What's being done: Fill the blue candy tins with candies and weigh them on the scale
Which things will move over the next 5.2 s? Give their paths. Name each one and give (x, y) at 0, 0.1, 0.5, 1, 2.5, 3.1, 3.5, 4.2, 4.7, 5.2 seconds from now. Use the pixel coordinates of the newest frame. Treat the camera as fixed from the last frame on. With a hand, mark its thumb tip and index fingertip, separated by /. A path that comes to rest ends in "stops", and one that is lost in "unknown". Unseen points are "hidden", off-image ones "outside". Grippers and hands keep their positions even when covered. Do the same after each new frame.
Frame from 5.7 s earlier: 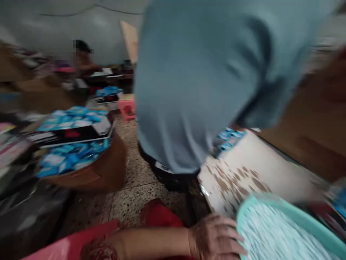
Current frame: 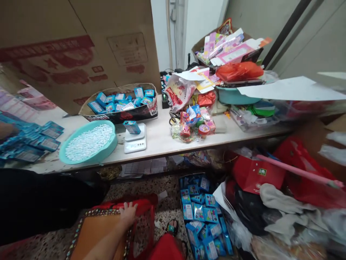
blue candy tin: (132, 128) (132, 128) (132, 128) (132, 128) (130, 126) (126, 128) (123, 130) (84, 132) (86, 132) (89, 132)
red stool with brown studded cushion: (103, 233) (100, 234) (88, 236) (70, 187) (74, 225) (88, 239) (98, 248) hidden hidden hidden
left hand: (134, 215)/(138, 204) (136, 213)/(140, 198) (122, 213)/(127, 209) (107, 153)/(112, 149) (68, 189)/(69, 194) unknown

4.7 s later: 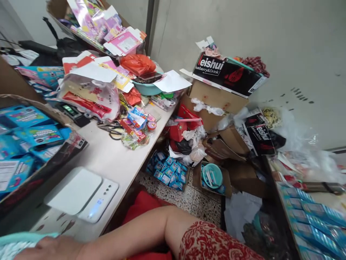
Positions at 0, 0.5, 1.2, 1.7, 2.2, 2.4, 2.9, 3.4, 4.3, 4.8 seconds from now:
blue candy tin: outside outside outside outside outside outside (69, 194) (70, 193) stops
blue candy tin: hidden hidden hidden hidden hidden hidden outside outside (129, 214) (129, 223)

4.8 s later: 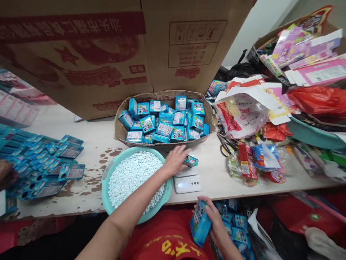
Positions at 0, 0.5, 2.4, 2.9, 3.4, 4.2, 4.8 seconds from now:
blue candy tin: (190, 161) (91, 138) hidden hidden hidden hidden hidden
blue candy tin: (201, 223) (206, 211) (211, 157) stops
black tape dispenser: hidden hidden (238, 101) (242, 102) (239, 100) (235, 96) (235, 94)
left hand: (183, 164)/(187, 153) (102, 142)/(82, 139) unknown
right hand: (204, 205)/(199, 198) (207, 214)/(203, 198) (229, 117)/(217, 120) (229, 117)/(224, 120) (219, 122)/(219, 124) (219, 119)/(219, 119) (220, 118)/(219, 119)

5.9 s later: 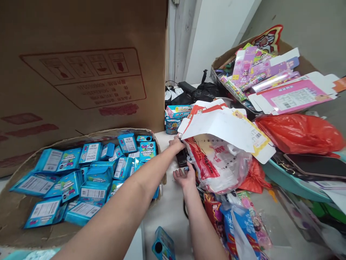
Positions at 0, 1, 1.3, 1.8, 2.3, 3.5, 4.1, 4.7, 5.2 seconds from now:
white and red plastic bag: (219, 165) (219, 165) (212, 175) (208, 170) (217, 151) (202, 144) stops
flattened white paper carton: (223, 129) (217, 134) (218, 135) (225, 129) (227, 114) (208, 114) stops
left hand: (185, 147)/(178, 140) (181, 141)/(176, 133) (178, 149)/(179, 133) (193, 132)/(199, 125) (199, 113)/(205, 107) (146, 202)/(152, 188) outside outside outside
right hand: (187, 162)/(184, 166) (187, 170)/(183, 175) (198, 187)/(206, 183) (235, 175)/(234, 170) (248, 149)/(248, 145) (186, 204)/(177, 192) (173, 219)/(180, 200) unknown

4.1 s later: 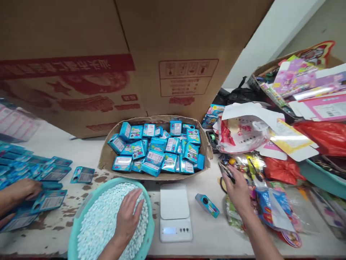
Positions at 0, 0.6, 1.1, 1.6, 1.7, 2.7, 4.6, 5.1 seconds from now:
blue candy tin: (207, 205) (207, 205) (207, 205) (207, 205) (207, 205) (206, 203) (211, 210) (227, 219)
white digital scale: (175, 212) (175, 212) (175, 212) (175, 212) (175, 212) (175, 212) hidden (188, 206)
left hand: (142, 200)/(145, 190) (54, 146)/(30, 139) (92, 190)/(98, 186) (125, 203)/(122, 198) (127, 204)/(124, 200) (122, 203)/(121, 203) unknown

